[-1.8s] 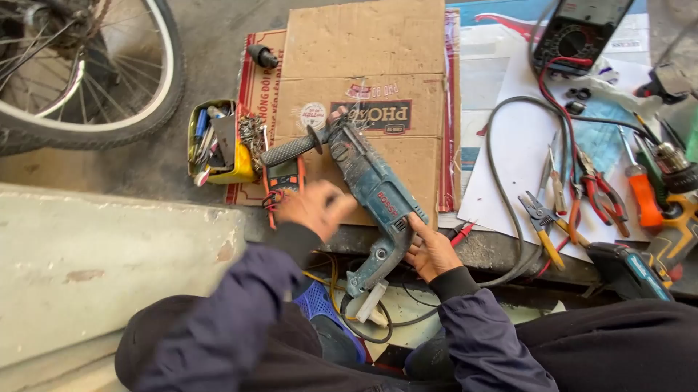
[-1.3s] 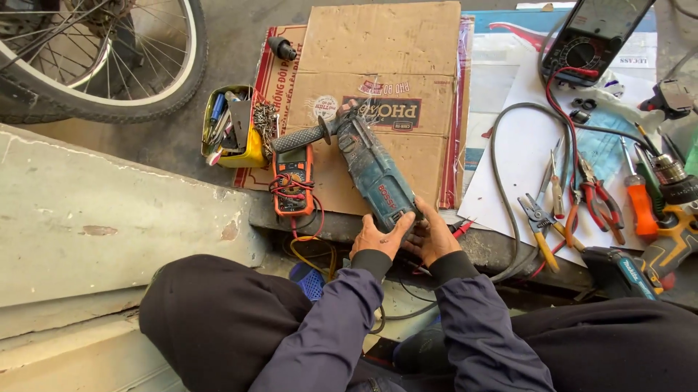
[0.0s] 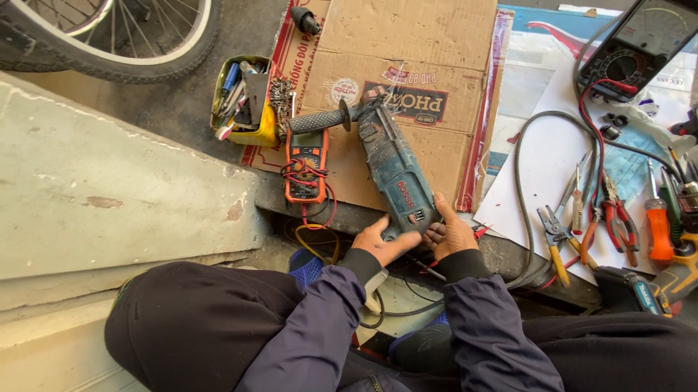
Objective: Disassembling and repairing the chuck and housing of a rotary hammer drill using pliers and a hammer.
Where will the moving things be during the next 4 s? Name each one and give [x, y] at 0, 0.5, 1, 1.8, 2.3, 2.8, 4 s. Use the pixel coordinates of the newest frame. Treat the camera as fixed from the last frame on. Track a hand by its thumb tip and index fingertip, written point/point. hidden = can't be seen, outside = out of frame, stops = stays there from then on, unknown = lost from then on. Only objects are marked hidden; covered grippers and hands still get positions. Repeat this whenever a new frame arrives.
blue Bosch rotary hammer drill: [395, 174] [400, 169] [398, 167] [416, 160] stops
left hand: [425, 236]/[394, 215] [403, 256]/[388, 213] [401, 263]/[389, 206] [342, 113]/[335, 99] [341, 113]/[336, 100] [338, 115]/[331, 101] [336, 114]/[330, 101]
right hand: [434, 195]/[437, 211] [434, 197]/[424, 207] [444, 192]/[421, 197] [430, 199]/[425, 207] [431, 196]/[428, 203] stops

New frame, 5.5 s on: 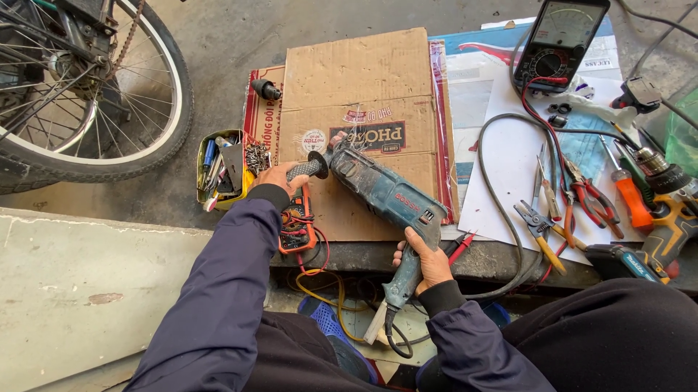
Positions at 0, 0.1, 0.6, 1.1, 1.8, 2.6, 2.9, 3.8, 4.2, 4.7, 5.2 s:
blue Bosch rotary hammer drill: [389, 196] [389, 196] [391, 199] [377, 199] [376, 192] [373, 198] [368, 197] [375, 200] stops
left hand: [307, 176]/[298, 166] [307, 176]/[298, 165] [312, 182]/[301, 166] [328, 183]/[327, 179] [310, 182]/[301, 174] [309, 181]/[302, 178] [308, 182]/[301, 179] [308, 184]/[303, 178] [309, 180]/[300, 175] [302, 188]/[297, 177] [302, 188]/[297, 174]
right hand: [407, 231]/[410, 237] [408, 231]/[410, 236] [406, 238]/[408, 240] [399, 244]/[398, 240] [331, 193]/[346, 167] [342, 185]/[345, 166] [337, 184]/[351, 169] [342, 173]/[333, 140] [405, 251]/[414, 256] [395, 236]/[397, 241] [397, 234]/[401, 239]

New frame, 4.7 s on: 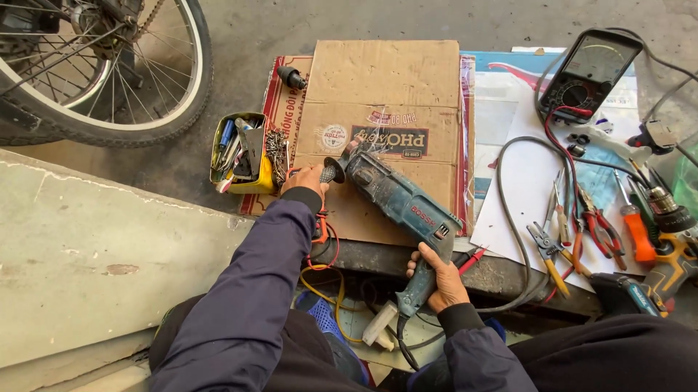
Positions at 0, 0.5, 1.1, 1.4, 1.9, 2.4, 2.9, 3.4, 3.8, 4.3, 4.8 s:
right hand: [421, 244]/[422, 249] [423, 243]/[425, 248] [425, 241]/[425, 247] [426, 240]/[428, 247] [426, 241]/[429, 248] [426, 241]/[428, 247] [425, 241]/[428, 247] [426, 240]/[428, 247] [426, 239]/[426, 242] [424, 239]/[425, 239] [423, 237]/[421, 235]

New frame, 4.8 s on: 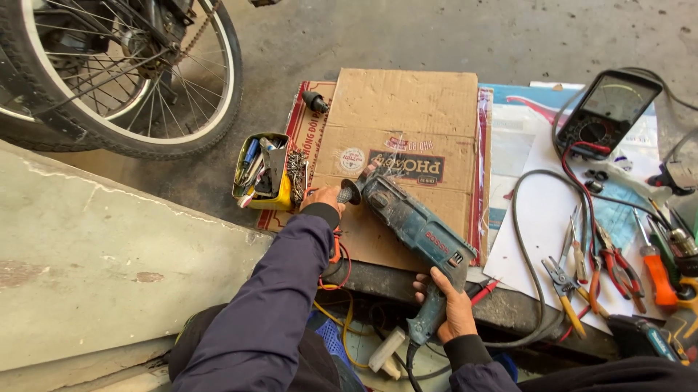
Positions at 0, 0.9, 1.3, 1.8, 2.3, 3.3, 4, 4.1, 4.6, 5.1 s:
blue Bosch rotary hammer drill: [417, 229] [428, 227] [396, 206] [400, 207] [416, 210] [407, 202] [391, 211] stops
red-handled pliers: [615, 261] [615, 261] [615, 261] [615, 261] [615, 261] [605, 232] hidden hidden hidden hidden
left hand: [340, 207]/[336, 197] [362, 197]/[335, 195] [358, 173]/[340, 151] [361, 191]/[338, 169] [381, 218]/[359, 182] [363, 219]/[348, 191] [350, 230]/[342, 212] [349, 229]/[345, 217] stops
right hand: [436, 272]/[434, 269] [445, 274]/[447, 282] [342, 290]/[355, 291] [590, 288]/[596, 262] [610, 321]/[608, 311] [593, 225]/[596, 240] [605, 183]/[609, 188] [602, 184]/[608, 189] [606, 190]/[611, 198] [616, 206]/[621, 213]

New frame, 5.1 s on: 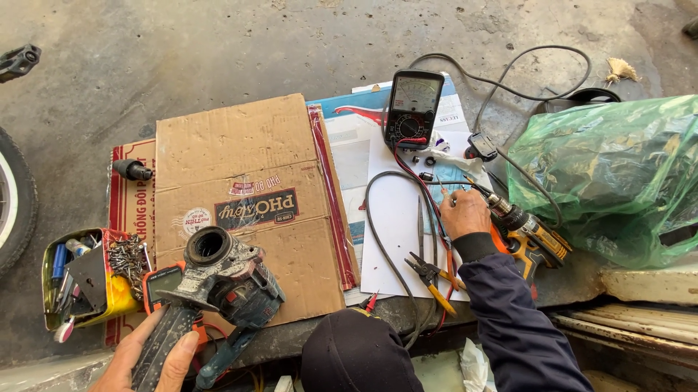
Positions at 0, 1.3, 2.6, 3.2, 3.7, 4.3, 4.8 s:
blue Bosch rotary hammer drill: [242, 289] [235, 288] [234, 295] [234, 297] [222, 298] [215, 295] [212, 296]
red-handled pliers: hidden [456, 238] [433, 208] [435, 209] [432, 197] [428, 197] [423, 195]
left hand: [190, 341]/[189, 322] [182, 337]/[151, 312] [188, 338]/[161, 319] [188, 343]/[162, 322] [181, 355]/[156, 325] stops
right hand: [448, 199]/[454, 203] [465, 251]/[473, 242] [431, 210]/[429, 219] [439, 208]/[444, 220] [444, 193]/[449, 204] [446, 195]/[449, 203] [437, 196]/[446, 204]

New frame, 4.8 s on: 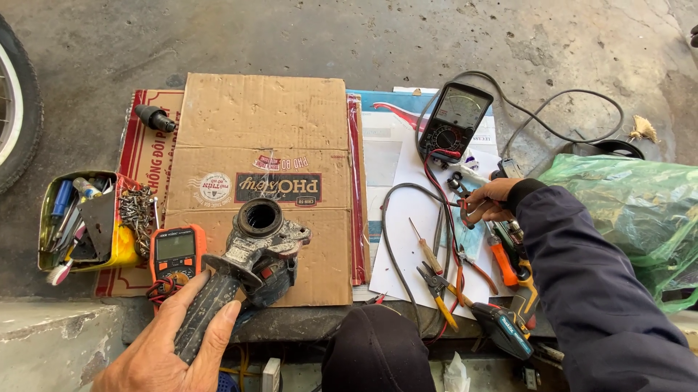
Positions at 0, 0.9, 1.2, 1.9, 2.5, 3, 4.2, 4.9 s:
blue Bosch rotary hammer drill: [264, 262] [271, 262] [271, 257] [276, 264] stops
red-handled pliers: [465, 200] [480, 186] [480, 185] [479, 187] [470, 179] [474, 181] [454, 187] [466, 186]
left hand: [227, 320]/[205, 284] [238, 329]/[218, 283] [240, 321]/[212, 282] [248, 325]/[246, 296] [249, 325]/[242, 295] [248, 327]/[234, 293] [239, 323]/[219, 283] [242, 326]/[219, 291]
right hand: [468, 203]/[474, 213] [485, 185]/[492, 193] [484, 187]/[495, 195] [476, 185]/[487, 196] [482, 185]/[483, 187] [485, 194]/[495, 195] [448, 186]/[458, 203] [466, 191]/[477, 209]

